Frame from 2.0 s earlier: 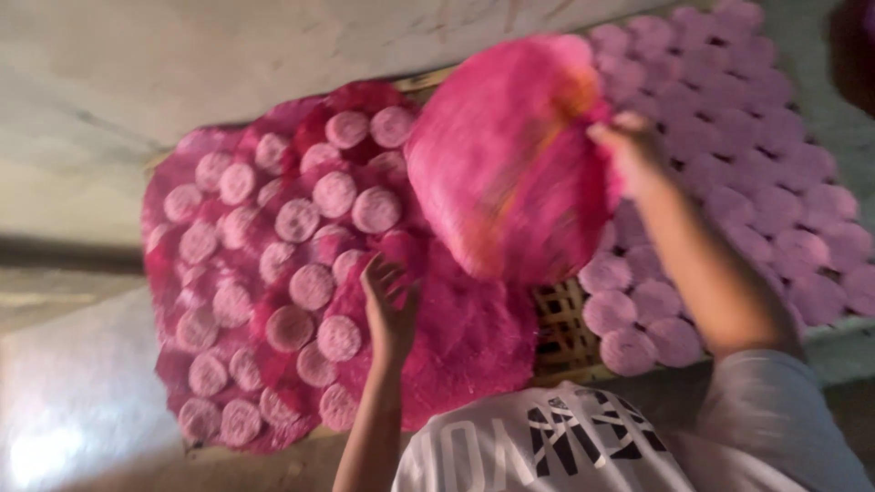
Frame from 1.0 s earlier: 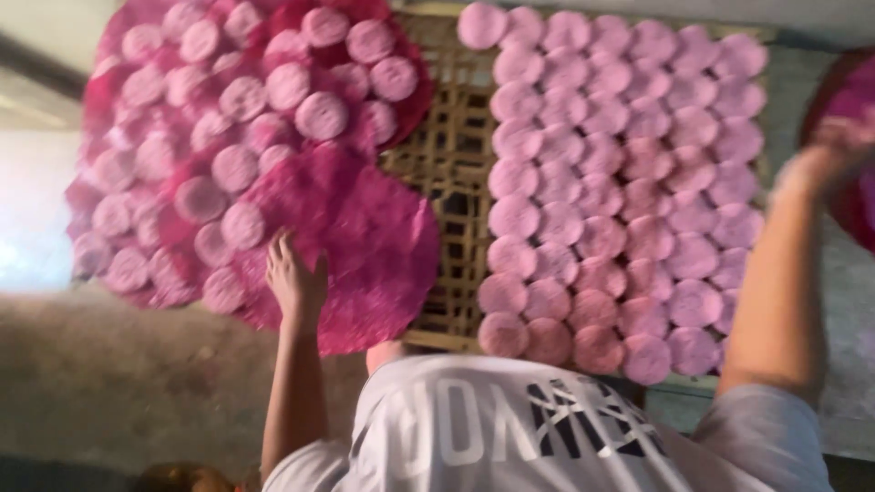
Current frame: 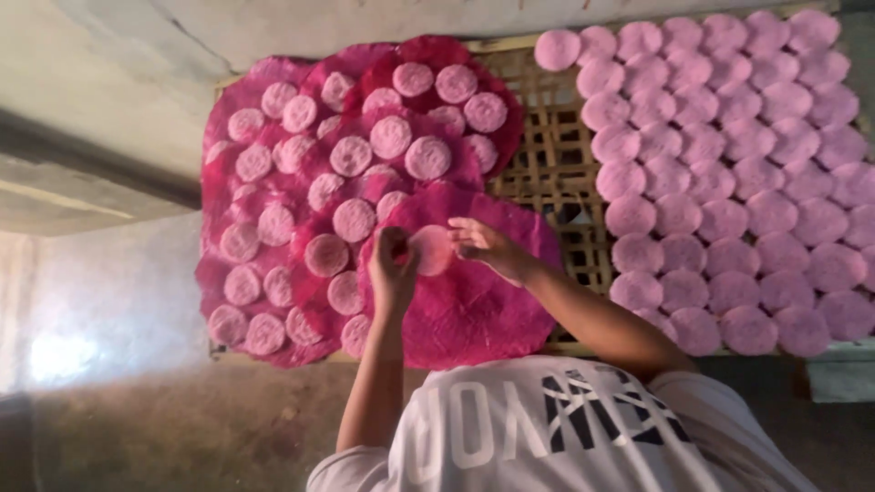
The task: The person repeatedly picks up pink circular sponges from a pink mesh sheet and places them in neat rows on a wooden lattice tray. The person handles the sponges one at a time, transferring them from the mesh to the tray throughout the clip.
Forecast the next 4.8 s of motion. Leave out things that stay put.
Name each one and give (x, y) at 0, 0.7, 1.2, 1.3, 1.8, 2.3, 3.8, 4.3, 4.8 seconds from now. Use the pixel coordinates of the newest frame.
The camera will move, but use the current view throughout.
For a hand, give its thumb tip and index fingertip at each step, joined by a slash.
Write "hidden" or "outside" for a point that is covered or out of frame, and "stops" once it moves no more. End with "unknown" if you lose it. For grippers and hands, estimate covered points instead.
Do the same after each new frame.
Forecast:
round magenta mesh sheet: (465, 280) (465, 280) (465, 280) (475, 278) outside outside hidden hidden hidden
round magenta mesh sheet: hidden hidden hidden hidden (438, 240) (438, 240) (422, 183) (435, 230) (469, 232)
pink round sponge: (431, 250) (556, 84) (574, 68) stops
pink round sponge: hidden hidden hidden hidden (419, 244) (419, 244) (474, 157) (483, 195) (499, 201)
pink round sponge: hidden hidden hidden hidden (388, 210) (388, 210) (443, 128) (446, 170) (458, 195)
pink round sponge: hidden hidden hidden hidden (355, 215) (355, 215) (402, 138) (405, 185) (409, 198)
pink round sponge: hidden hidden hidden hidden (391, 233) hidden (429, 170) (436, 216) (455, 229)
pink round sponge: hidden hidden hidden hidden (436, 289) (436, 289) (483, 203) (500, 244) (520, 248)
pink round sponge: hidden hidden hidden hidden hidden hidden (443, 215) (453, 263) (478, 272)
pink round sponge: hidden hidden hidden hidden (383, 282) (383, 282) (394, 204) (401, 250) (440, 266)
pink round sponge: (357, 335) (357, 335) (357, 335) (357, 335) (357, 335) (357, 335) (415, 249) (426, 301) (464, 307)
pink round sponge: (327, 254) (327, 254) (327, 254) (327, 254) (327, 254) (327, 254) (372, 170) (377, 212) (391, 223)
left hand: (411, 244)/(404, 235) (411, 250)/(378, 226) (417, 234)/(414, 221) (431, 228)/(422, 208) (413, 233)/(390, 213) (401, 256)/(368, 234) (349, 194)/(338, 184) (345, 229)/(338, 204) (447, 197)/(435, 177)
right hand: (463, 244)/(454, 231) (564, 79)/(563, 64) (469, 231)/(465, 181) (483, 215)/(473, 187) outside outside (500, 168)/(518, 148) (516, 199)/(525, 181) (499, 215)/(498, 206)

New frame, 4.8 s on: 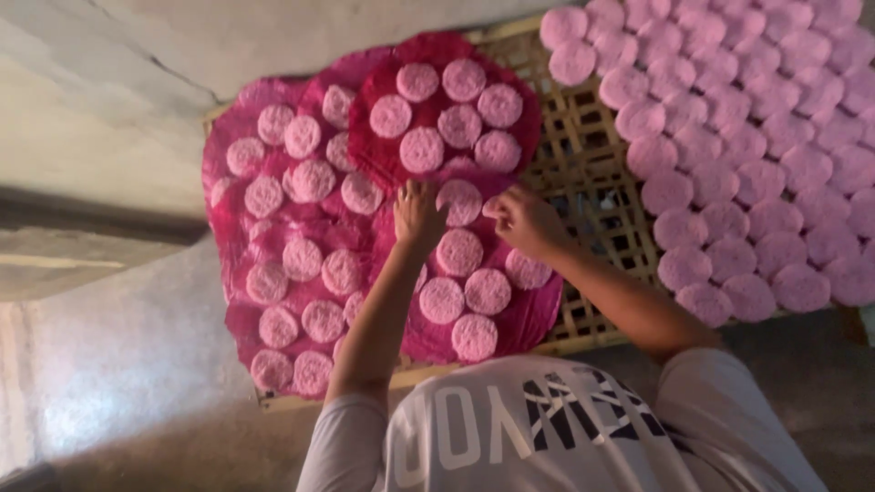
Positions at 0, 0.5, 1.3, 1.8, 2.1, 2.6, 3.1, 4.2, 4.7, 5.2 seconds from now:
pink round sponge: (500, 208) (582, 93) stops
pink round sponge: (458, 202) (464, 200) (581, 129) (593, 119) stops
pink round sponge: (407, 212) (412, 223) (411, 227) (499, 198) (581, 162) (608, 155) stops
pink round sponge: (458, 251) (458, 251) (458, 251) (458, 251) (451, 241) (524, 236) (606, 196) (627, 192) stops
pink round sponge: (528, 267) (528, 267) (528, 267) (528, 267) (528, 267) (524, 262) (521, 258) (640, 227) stops
pink round sponge: (487, 291) (487, 291) (487, 291) (487, 291) (487, 291) (487, 291) (487, 291) (574, 290) (655, 265) (646, 263)
pink round sponge: (442, 299) (442, 299) (442, 299) (442, 299) (442, 299) (442, 299) (442, 299) (442, 299) (465, 292) (613, 289)
pink round sponge: (474, 336) (474, 336) (474, 336) (474, 336) (474, 336) (474, 336) (474, 336) (474, 336) (474, 336) (503, 324)
left hand: (447, 206)/(432, 187) (453, 198)/(444, 182) (406, 242)/(384, 229) (495, 219)/(481, 203) (449, 250)/(438, 218) (525, 249)/(517, 235) (511, 258)/(508, 239) (558, 311)/(557, 281) (470, 285)/(464, 270) (532, 316)/(545, 284)
right hand: (502, 220)/(500, 210) (592, 88)/(600, 71) (595, 124)/(596, 110) (522, 189)/(499, 192) (589, 162)/(599, 142) (536, 232)/(519, 232) (615, 197)/(629, 177) (576, 291)/(561, 283) (652, 265)/(675, 248) (622, 292)/(619, 278)

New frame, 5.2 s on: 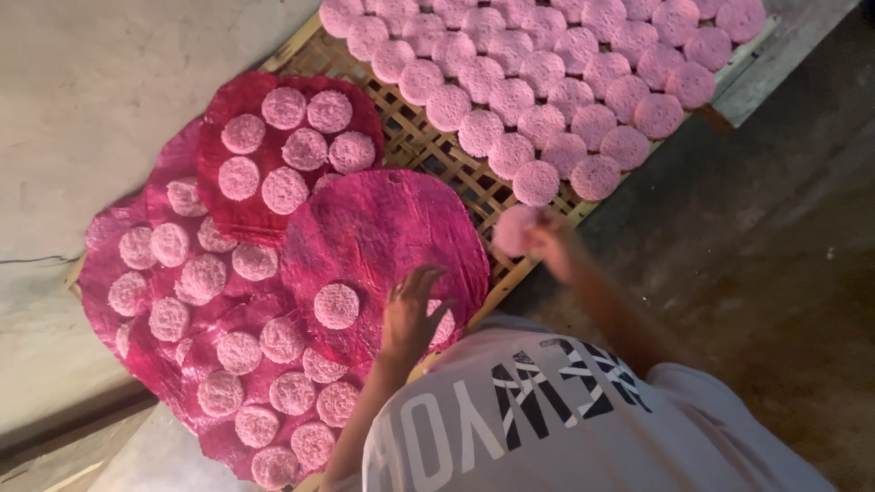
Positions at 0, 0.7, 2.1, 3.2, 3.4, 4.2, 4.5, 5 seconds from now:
round magenta mesh sheet: (386, 269) (386, 269) (386, 269) (545, 18) outside stops
round magenta mesh sheet: hidden hidden hidden (393, 259) (393, 259) (298, 149) (311, 154) (328, 207)
round red mesh sheet: (290, 153) (290, 153) (290, 153) (290, 153) (288, 146) (251, 116) (237, 105) (248, 202)
pink round sponge: (517, 230) (539, 218) stops
pink round sponge: (437, 323) (416, 254) (285, 26) stops
pink round sponge: (336, 305) (336, 305) (328, 72) (325, 43) stops
pink round sponge: hidden hidden hidden (438, 225) (438, 225) (345, 111) (357, 111) (357, 141)
pink round sponge: hidden hidden hidden (392, 203) (392, 203) (297, 86) (311, 90) (301, 144)
pink round sponge: hidden hidden hidden (346, 215) (346, 215) (246, 100) (267, 105) (261, 178)
pink round sponge: hidden hidden hidden (425, 270) (425, 270) (333, 157) (343, 151) (355, 195)
pink round sponge: hidden hidden hidden (379, 261) (379, 261) (286, 148) (297, 142) (303, 205)
pink round sponge: hidden hidden hidden (442, 316) (442, 316) (351, 201) (362, 194) (394, 234)
pink round sponge: hidden hidden hidden (391, 309) (391, 309) (301, 194) (313, 187) (332, 241)
pink round sponge: hidden hidden hidden (330, 260) (330, 260) (239, 146) (257, 143) (264, 211)
pink round sponge: hidden hidden hidden (347, 304) (347, 304) (262, 191) (276, 186) (292, 246)
left hand: (454, 302)/(446, 269) (431, 270)/(412, 245) (303, 256)/(263, 250) (276, 234)/(257, 244) (263, 216)/(243, 226) (225, 193)/(209, 194) (255, 198)/(240, 195) (261, 268)/(259, 265)
right hand: (530, 225)/(522, 213) (427, 230)/(417, 243) (332, 63)/(323, 50) unknown

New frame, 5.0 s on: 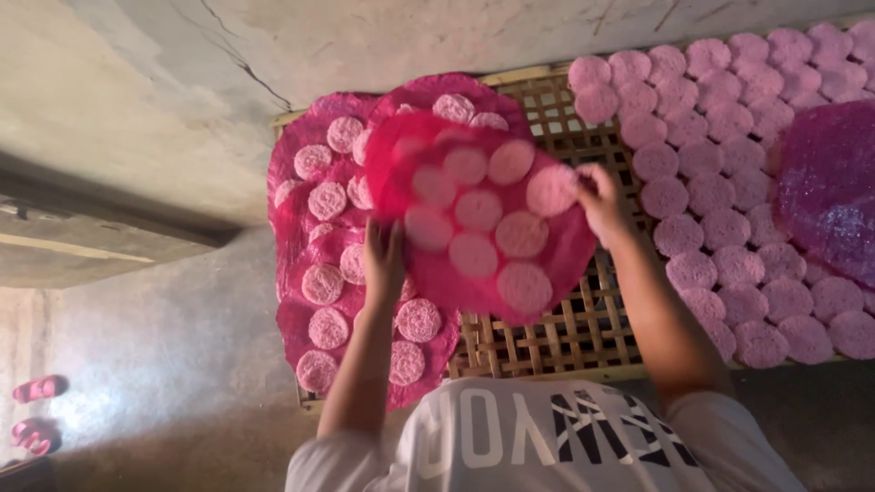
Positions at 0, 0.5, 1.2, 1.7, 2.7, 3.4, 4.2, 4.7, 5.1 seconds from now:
round magenta mesh sheet: (492, 225) (469, 253) stops
round red mesh sheet: (431, 171) (429, 210) stops
pink round sponge: (550, 190) (525, 218) (592, 130) (600, 131) stops
pink round sponge: (510, 161) (492, 188) (483, 197) (541, 177) (611, 166) stops
pink round sponge: (465, 165) (444, 186) (444, 186) (444, 186) (588, 204) (623, 201) stops
pink round sponge: (521, 234) (502, 260) (502, 260) (502, 260) (495, 269) (549, 280) (639, 239) stops
pink round sponge: (479, 210) (462, 243) (462, 243) (462, 243) (462, 243) (462, 243) (526, 286) (647, 276) (655, 277)
pink round sponge: (524, 287) (500, 315) (500, 315) (500, 315) (500, 315) (500, 315) (500, 315) (511, 328) (569, 330)
pink round sponge: (473, 254) (455, 295) stops
pink round sponge: (433, 186) (404, 233) stops
pink round sponge: (428, 227) (402, 279) stops
left hand: (399, 229)/(397, 224) (458, 226)/(453, 206) (476, 193)/(471, 181) (511, 189)/(508, 178) (498, 267)/(495, 237) (528, 282)/(523, 266) (517, 292)/(515, 275) (516, 328)/(508, 302) (559, 351)/(554, 322)
right hand: (568, 184)/(572, 175) (533, 227)/(533, 220) (602, 126)/(611, 111) (554, 172)/(538, 173) (587, 207)/(592, 194) (562, 267)/(546, 261) (563, 283)/(544, 282) (652, 277)/(668, 260) (580, 329)/(565, 318)

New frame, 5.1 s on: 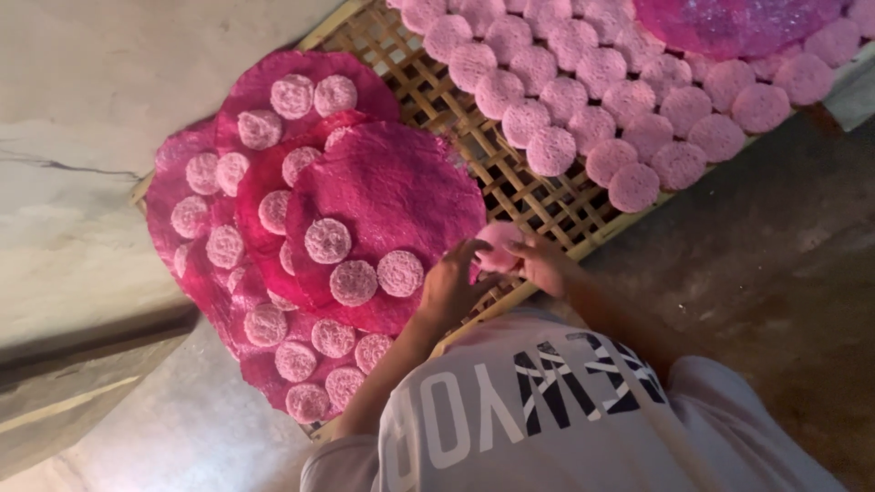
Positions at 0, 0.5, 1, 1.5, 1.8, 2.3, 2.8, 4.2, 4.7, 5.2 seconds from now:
round magenta mesh sheet: (387, 221) (387, 221) (387, 221) (387, 221) (387, 221) (387, 221) (387, 221) (387, 221) (454, 26) outside
pink round sponge: (500, 246) (569, 185) (555, 195) stops
pink round sponge: (399, 272) (405, 279) (553, 236) (590, 214) (572, 227) (572, 227) (572, 227) (572, 227) (572, 227) hidden
pink round sponge: (327, 241) (327, 241) (327, 241) (323, 236) (411, 204) (353, 16) outside stops
pink round sponge: (353, 282) (353, 282) (353, 282) (353, 282) (353, 282) (366, 290) (316, 193) (347, 18) stops
left hand: (493, 272)/(477, 248) (402, 276)/(396, 259) (403, 243)/(378, 222) (327, 235)/(296, 220) (398, 215)/(368, 189) (349, 288)/(323, 283) (319, 190)/(302, 189) (335, 225)/(298, 212) (304, 244)/(273, 243) (311, 235)/(279, 227)
right hand: (512, 239)/(500, 235) (579, 183)/(588, 161) (553, 232)/(553, 215) (570, 210)/(584, 185) (426, 189)/(410, 193) (370, 12)/outside (318, 101)/(317, 125) (332, 131)/(340, 121) outside outside

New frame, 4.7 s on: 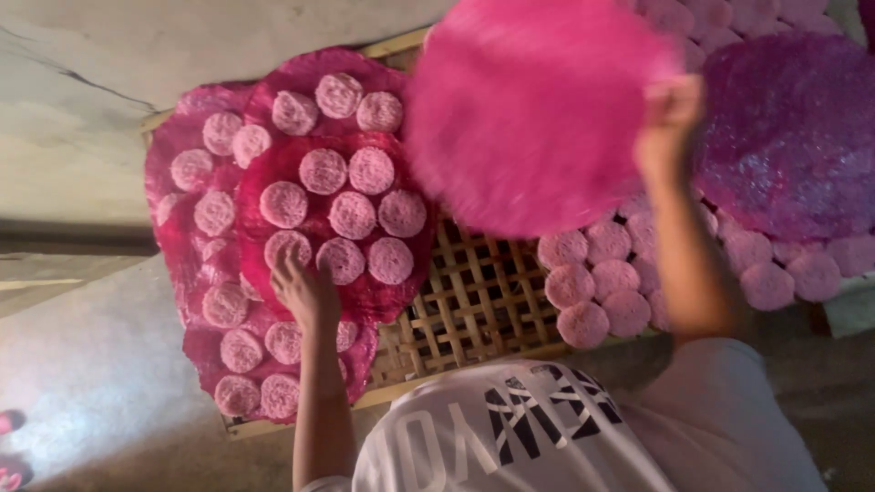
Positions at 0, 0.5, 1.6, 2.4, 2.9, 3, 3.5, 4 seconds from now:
round magenta mesh sheet: (544, 109) (739, 124) (681, 91) stops
pink round sponge: (370, 169) (370, 169) (483, 106) stops
pink round sponge: (401, 213) (401, 213) (397, 162) (491, 137) stops
pink round sponge: (351, 215) (351, 215) (351, 215) (373, 200) (437, 212) (452, 202) (505, 173) (509, 174)
pink round sponge: (390, 260) (390, 260) (390, 260) (390, 260) (403, 254) (405, 253) (415, 249) (499, 228)
left hand: (323, 259)/(292, 248) (334, 252)/(305, 235) (392, 169)/(377, 144) (375, 201)/(369, 179) (451, 218)/(438, 201) (433, 224)/(427, 206) (416, 248)/(403, 224) (372, 251)/(363, 224)
right hand: (657, 88)/(658, 97) (740, 97)/(758, 96) (494, 101)/(496, 86) (500, 127)/(501, 114) (449, 190)/(439, 198) (457, 186)/(452, 187) (509, 180)/(512, 156) (497, 224)/(501, 211)

